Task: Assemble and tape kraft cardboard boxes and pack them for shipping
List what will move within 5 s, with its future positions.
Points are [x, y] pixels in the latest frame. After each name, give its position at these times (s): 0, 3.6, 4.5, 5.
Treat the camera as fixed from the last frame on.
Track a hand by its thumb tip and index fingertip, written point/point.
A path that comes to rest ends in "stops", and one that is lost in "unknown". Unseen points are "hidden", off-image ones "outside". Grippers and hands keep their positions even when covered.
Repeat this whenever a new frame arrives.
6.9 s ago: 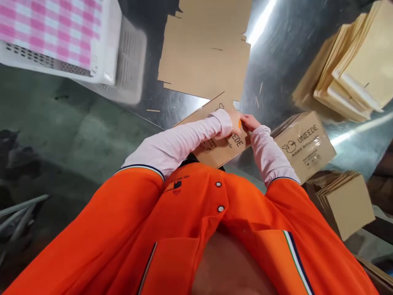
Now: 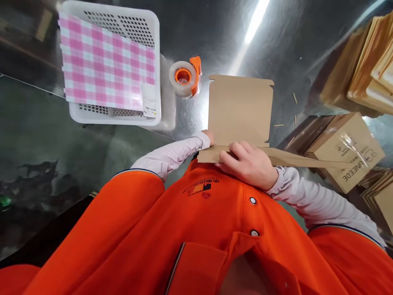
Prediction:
die-cut kraft mailer box blank: [241, 131] [240, 120] [239, 118] [238, 116]
right hand: [217, 163]/[223, 156] [233, 146]/[241, 146] [231, 148]/[240, 150] [225, 148]/[233, 139]

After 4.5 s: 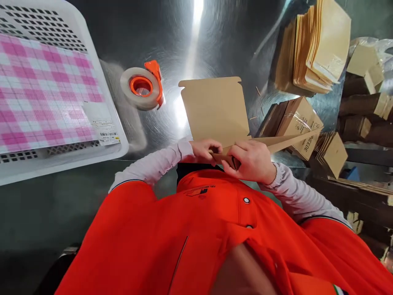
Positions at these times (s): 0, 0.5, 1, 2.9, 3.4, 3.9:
die-cut kraft mailer box blank: [220, 125] [220, 124] [215, 123] [201, 112] [198, 108] [205, 106]
left hand: [214, 166]/[216, 159] [222, 165]/[222, 156] unknown
right hand: [223, 159]/[231, 158] [218, 161]/[222, 148] [212, 177]/[213, 149] [232, 156]/[227, 154] [227, 152]/[226, 153] [238, 133]/[237, 127]

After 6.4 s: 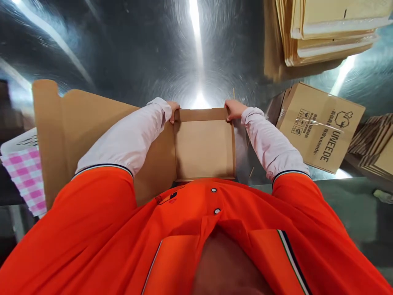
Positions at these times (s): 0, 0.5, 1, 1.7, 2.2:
die-cut kraft mailer box blank: [175, 147] [176, 153] [177, 149] [173, 144] [174, 139]
left hand: [170, 121]/[177, 113] [180, 129]/[180, 122] [182, 125]/[183, 120] [191, 117]/[190, 117] [198, 107]/[199, 108]
right hand: [227, 121]/[225, 111] [226, 123]/[223, 124] [222, 123]/[221, 117] [220, 120]/[221, 118] [224, 114]/[224, 114]

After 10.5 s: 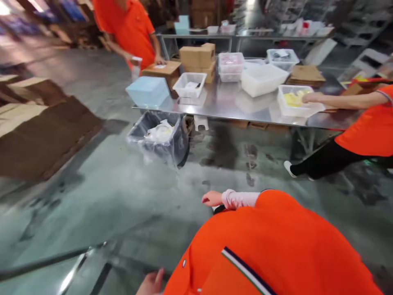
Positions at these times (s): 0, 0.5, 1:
right hand: [206, 204]/[201, 206] [210, 162]/[207, 162] [212, 135]/[210, 136]

